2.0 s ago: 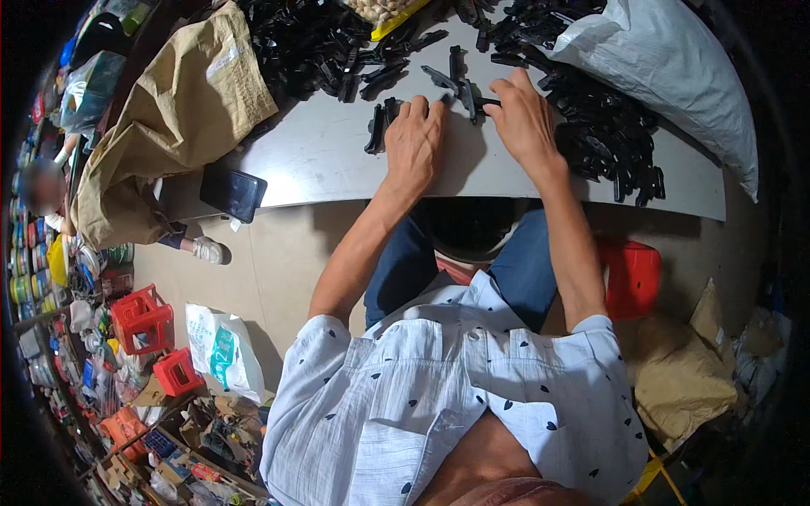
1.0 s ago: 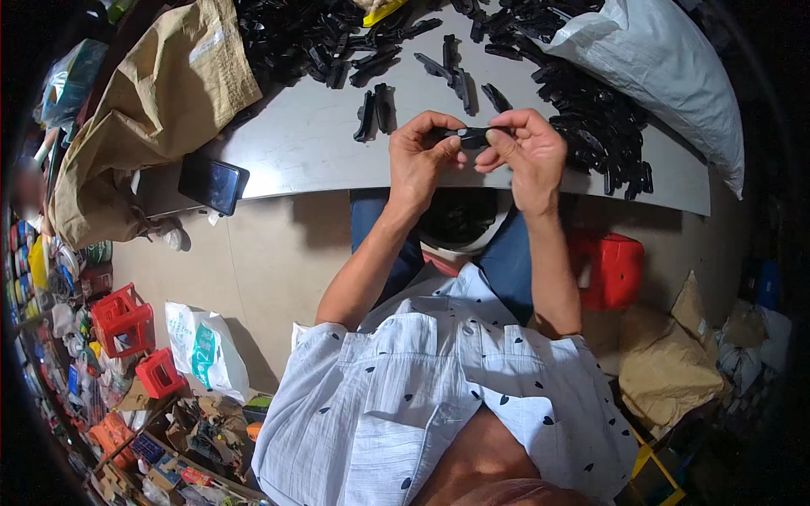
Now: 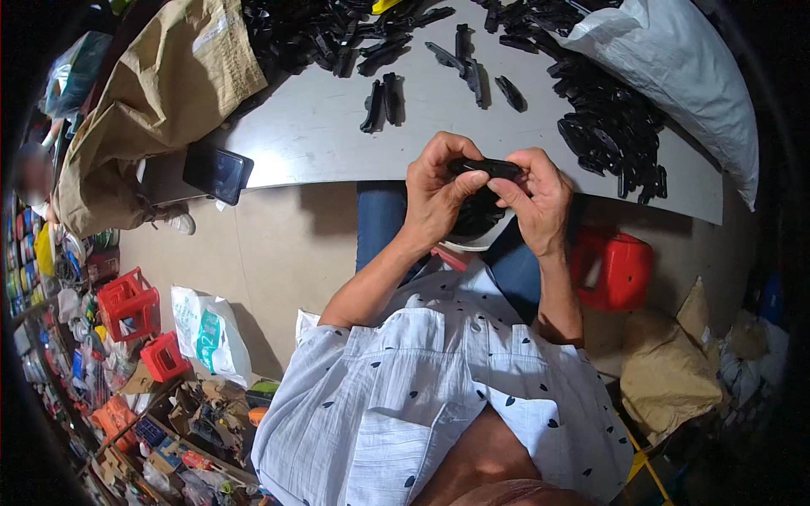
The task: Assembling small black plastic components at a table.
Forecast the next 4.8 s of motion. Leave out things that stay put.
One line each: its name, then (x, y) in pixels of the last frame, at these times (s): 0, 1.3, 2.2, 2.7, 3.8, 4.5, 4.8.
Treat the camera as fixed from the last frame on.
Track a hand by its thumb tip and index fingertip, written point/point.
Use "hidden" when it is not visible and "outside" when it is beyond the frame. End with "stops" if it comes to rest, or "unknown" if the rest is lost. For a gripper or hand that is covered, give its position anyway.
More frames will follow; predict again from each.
long black plastic body: (443, 56) (475, 92) (483, 151) (485, 175) hidden hidden hidden
black plastic cover: (510, 92) (514, 108) (503, 155) (504, 178) hidden hidden hidden
long black plastic body: (476, 82) (476, 82) (476, 82) (476, 82) (471, 88) (482, 132) (484, 150)
black plastic cover: hidden hidden hidden hidden (521, 112) (510, 142) (509, 157)
left hand: (488, 176)/(474, 157) (490, 112)/(486, 93) (499, 158)/(487, 134) (495, 184)/(487, 159) (483, 105)/(481, 93) (497, 148)/(499, 135) (506, 159)/(504, 151)
right hand: (491, 178)/(505, 168) (518, 116)/(518, 98) (494, 165)/(509, 142) (492, 189)/(508, 171) (515, 126)/(528, 114) (510, 152)/(515, 133) (506, 161)/(510, 144)

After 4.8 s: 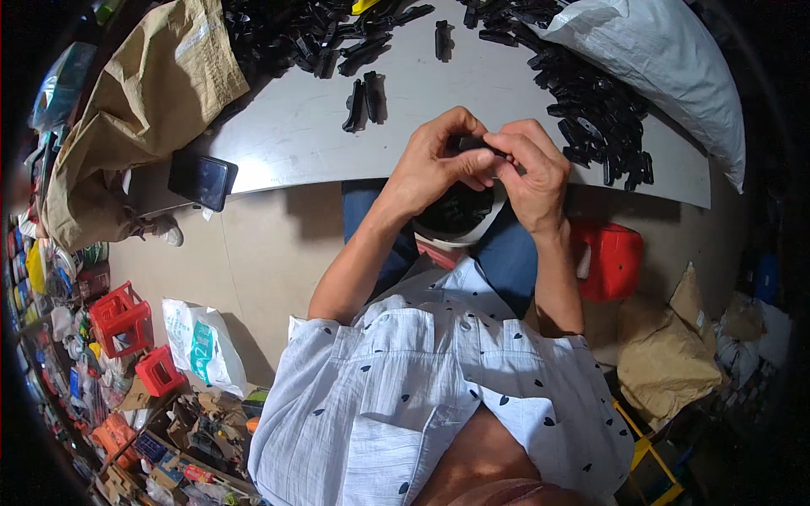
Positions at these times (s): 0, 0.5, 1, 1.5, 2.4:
long black plastic body: (372, 96) (372, 96) (376, 90) (450, 100) (464, 137)
black plastic cover: hidden hidden hidden (554, 131) (480, 141)
left hand: (491, 151)/(488, 143) (477, 167)/(462, 147) (384, 107)/(365, 94) (460, 122)/(445, 87) (486, 150)/(486, 134)
right hand: (491, 154)/(494, 136) (477, 171)/(486, 150) (475, 208)/(480, 195) (550, 138)/(560, 124) (489, 137)/(496, 134)

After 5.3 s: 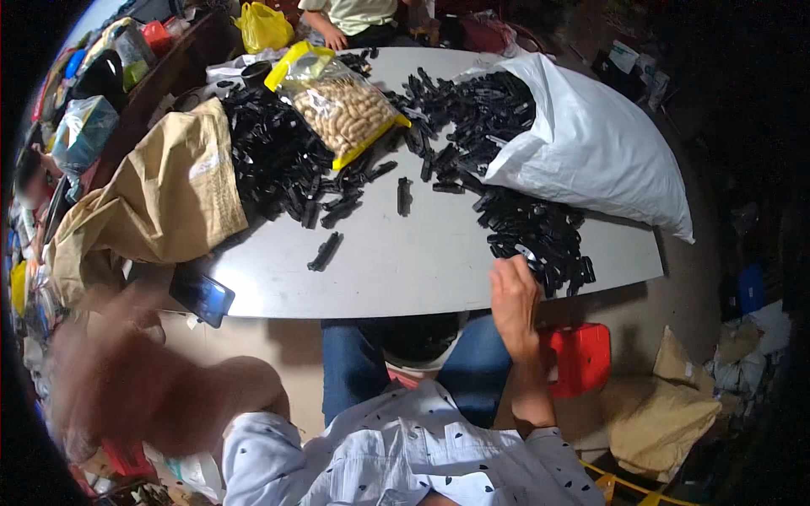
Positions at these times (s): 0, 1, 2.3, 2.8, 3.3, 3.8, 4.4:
long black plastic body: (404, 195) (390, 243) (411, 297) (407, 307) (402, 346) hidden hidden
black plastic cover: hidden (442, 248) (410, 312) (412, 318) (408, 351) hidden hidden
long black plastic body: (325, 250) (325, 250) (325, 250) (325, 250) (325, 250) (345, 254) (394, 277)
black plastic cover: hidden hidden hidden hidden hidden (493, 246) (412, 277)
left hand: (232, 328)/(228, 297) (395, 238)/(396, 231) (411, 320)/(404, 304) (408, 321)/(397, 313) (343, 285)/(322, 256) (353, 265)/(346, 253) (393, 265)/(400, 270)
right hand: (482, 273)/(485, 266) (452, 258)/(458, 247) (421, 317)/(428, 302) (416, 325)/(421, 298) (415, 357)/(420, 346) (494, 255)/(499, 242) (420, 279)/(420, 260)

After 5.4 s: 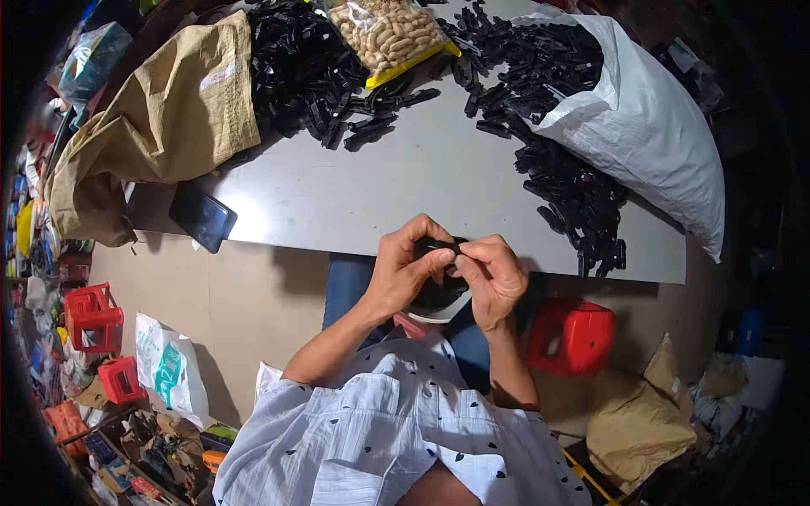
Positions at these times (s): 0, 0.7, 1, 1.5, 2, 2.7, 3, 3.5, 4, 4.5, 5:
long black plastic body: (438, 247) (424, 283) hidden hidden hidden hidden hidden hidden hidden hidden hidden
black plastic cover: (453, 249) (431, 290) hidden hidden hidden hidden hidden hidden hidden hidden hidden
long black plastic body: hidden hidden hidden (405, 187) (439, 208) (440, 231) (440, 235) (443, 243) (440, 256) hidden hidden
black plastic cover: hidden hidden hidden (524, 203) (476, 219) (460, 233) (457, 237) (462, 244) (459, 262) hidden hidden
long black plastic body: hidden hidden (383, 139) (408, 166) (404, 167) (404, 167) (404, 167) (404, 167) (404, 167) (405, 166) (420, 189)
left hand: (455, 254)/(450, 247) (400, 178)/(392, 140) (375, 145)/(377, 130) (398, 196)/(400, 183) (443, 201)/(438, 205) (455, 236)/(457, 225) (458, 244)/(455, 231) (457, 253)/(448, 244) (456, 272)/(445, 243) (396, 176)/(398, 158) (430, 197)/(423, 189)
right hand: (456, 261)/(465, 248) (438, 300)/(443, 288) (494, 237)/(496, 231) (526, 210)/(533, 197) (484, 220)/(487, 206) (457, 247)/(466, 236) (458, 251)/(470, 240) (457, 258)/(468, 244) (451, 270)/(468, 260) (515, 230)/(515, 229) (505, 200)/(510, 177)

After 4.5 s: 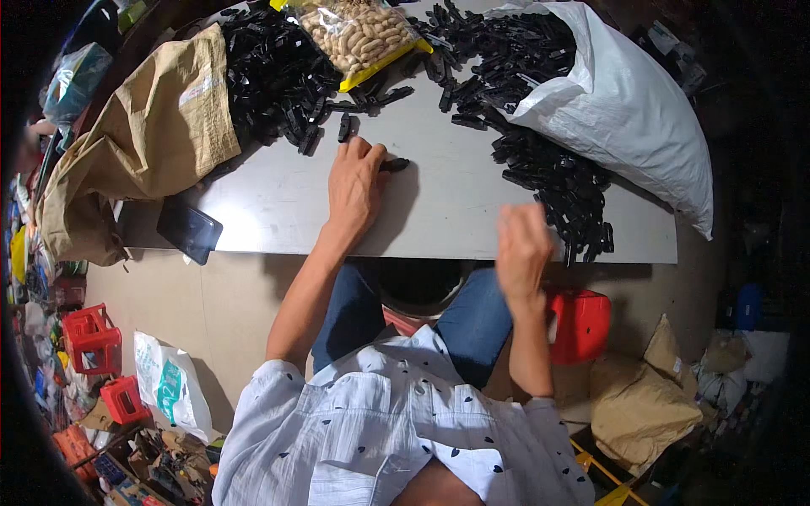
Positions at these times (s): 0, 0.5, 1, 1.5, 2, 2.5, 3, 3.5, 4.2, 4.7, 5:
long black plastic body: (389, 164) (403, 186) (422, 215) (418, 235) (416, 236) (415, 277) hidden hidden hidden hidden hidden
black plastic cover: hidden (492, 183) (449, 218) (443, 235) (437, 238) (424, 284) hidden hidden hidden hidden hidden
long black plastic body: (344, 126) (344, 126) (344, 126) (344, 126) (344, 126) (344, 126) (361, 142) (375, 148) (373, 168) stops
bunch of black plastic parts: (528, 57) (528, 57) (528, 57) (528, 57) (528, 57) (528, 57) (528, 57) (528, 57) (528, 57) (533, 64) (508, 71)
left hand: (380, 175)/(381, 157) (414, 193)/(407, 186) (441, 224)/(440, 209) (432, 242)/(430, 231) (428, 240)/(416, 230) (404, 195)/(390, 168) (350, 149)/(350, 138) (369, 157)/(375, 135) (375, 183)/(390, 159) (385, 188)/(396, 162) (391, 188)/(400, 163)
right hand: (501, 222)/(502, 221) (490, 192)/(493, 170) (446, 223)/(458, 208) (445, 235)/(454, 213) (434, 248)/(447, 232) (429, 292)/(439, 280) (568, 227)/(595, 211) (545, 195)/(584, 183) (503, 71)/(520, 64) (519, 58)/(547, 50) (488, 64)/(511, 50)

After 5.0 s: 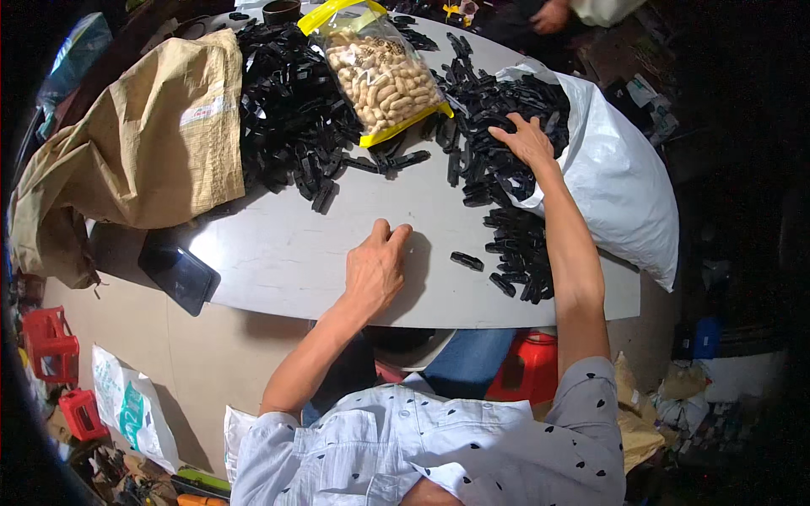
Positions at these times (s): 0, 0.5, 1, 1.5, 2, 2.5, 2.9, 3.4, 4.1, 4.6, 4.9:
long black plastic body: (395, 242) (398, 243) (381, 267) (381, 284) (427, 306) hidden hidden hidden hidden hidden hidden
long black plastic body: hidden hidden (419, 268) (419, 268) (422, 269) (424, 271) (423, 260) (437, 284) (433, 309) (428, 324) (427, 327)
black plastic cover: hidden hidden hidden hidden (424, 292) (453, 294) (455, 291) (460, 293) (451, 316) (446, 324) (443, 330)
bunch of black plastic parts: (509, 139) (446, 176) (419, 196) stops
left hand: (394, 253)/(405, 230) (388, 249)/(398, 221) (390, 266)/(378, 248) (402, 274)/(383, 273) (408, 264)/(423, 268) (414, 272)/(420, 260) (421, 269)/(421, 259) (445, 293)/(443, 278) (449, 319)/(447, 307) (440, 332)/(429, 314) (438, 336)/(430, 308)
right hand: (491, 130)/(512, 115) (428, 153)/(443, 127) (450, 197)/(464, 167) (452, 285)/(457, 273) (424, 300)/(425, 279) (447, 300)/(450, 286) (452, 297)/(460, 284) (464, 301)/(462, 287) (450, 317)/(458, 306) (442, 335)/(451, 312) (437, 340)/(448, 327)

